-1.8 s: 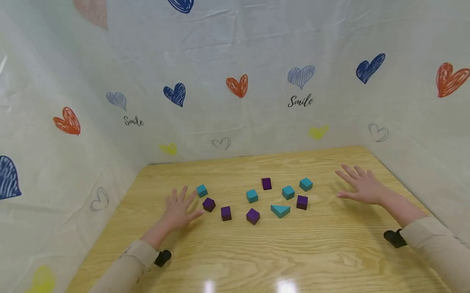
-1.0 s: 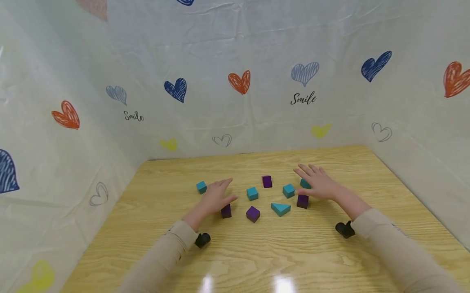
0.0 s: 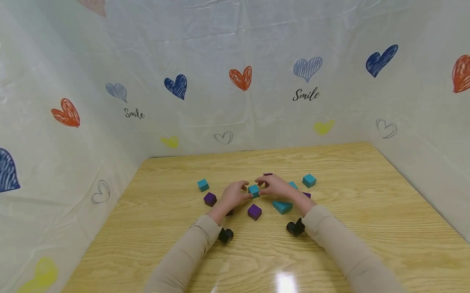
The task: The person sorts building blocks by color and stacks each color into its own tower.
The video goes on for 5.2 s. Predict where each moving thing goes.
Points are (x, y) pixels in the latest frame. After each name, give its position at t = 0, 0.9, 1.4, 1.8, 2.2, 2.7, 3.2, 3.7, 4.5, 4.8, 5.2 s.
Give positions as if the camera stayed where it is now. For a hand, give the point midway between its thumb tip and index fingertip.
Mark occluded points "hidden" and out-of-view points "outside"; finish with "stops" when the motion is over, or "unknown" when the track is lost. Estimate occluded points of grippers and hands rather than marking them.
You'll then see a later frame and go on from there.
teal cube: (292, 186) (292, 186) (292, 186) (292, 186) (292, 186) (292, 186) (289, 189) (284, 191) (265, 191) stops
right hand: (255, 188) (254, 191) (255, 191) (255, 190) (256, 188) (284, 175) (290, 188) (284, 190) (264, 190) stops

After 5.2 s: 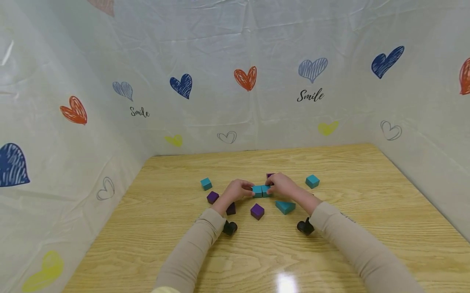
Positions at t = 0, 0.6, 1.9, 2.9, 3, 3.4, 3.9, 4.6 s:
teal cube: (313, 181) (313, 181) (313, 181) (311, 181) (310, 181) (310, 181) (294, 178) (267, 183)
right hand: (264, 191) (264, 190) (264, 187) (312, 179) (312, 180) (311, 182) (295, 178) (267, 184)

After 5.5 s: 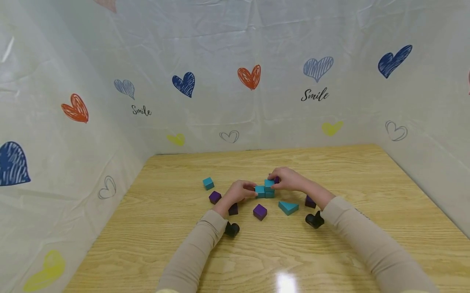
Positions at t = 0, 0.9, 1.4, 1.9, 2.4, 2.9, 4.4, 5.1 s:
left hand: (256, 191) (256, 191) (256, 191) (257, 191) (257, 192) (256, 191) (210, 169) (204, 185)

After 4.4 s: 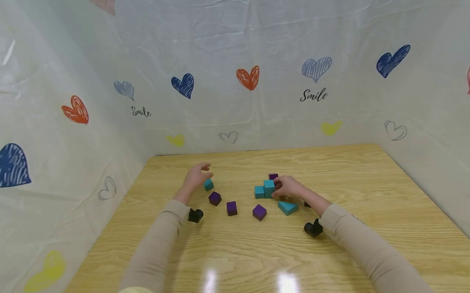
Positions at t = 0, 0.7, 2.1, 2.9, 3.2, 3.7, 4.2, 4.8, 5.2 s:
teal cube: (209, 185) (208, 184) (249, 184) (259, 186) stops
left hand: (209, 169) (204, 185) (247, 185) (258, 186) (257, 187) (256, 192) (256, 192) unknown

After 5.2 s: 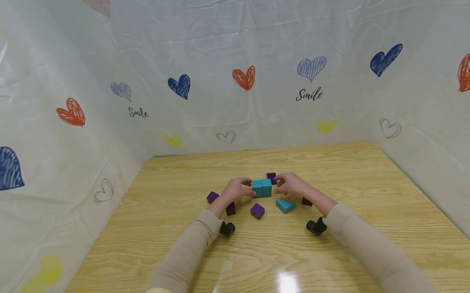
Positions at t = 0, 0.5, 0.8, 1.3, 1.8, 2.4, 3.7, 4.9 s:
teal triangular block: (285, 206) (285, 206) (285, 206) (284, 207) (283, 206) (278, 195) (260, 179) (261, 180)
right hand: (273, 187) (282, 208) (284, 210) (280, 204) (283, 208) (278, 196) (259, 180) (265, 183)

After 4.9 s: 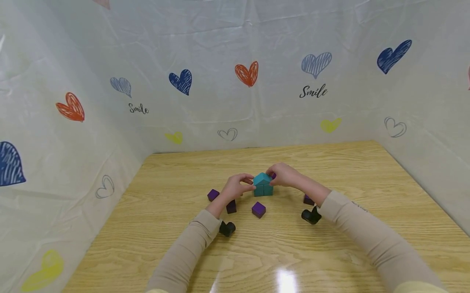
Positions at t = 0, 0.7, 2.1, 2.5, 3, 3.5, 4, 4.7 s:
left hand: (253, 183) (254, 184) (254, 206) (255, 209) (255, 211) stops
right hand: (267, 182) (266, 182) (260, 211) (259, 213) (260, 211) (260, 210) (260, 210) (295, 193)

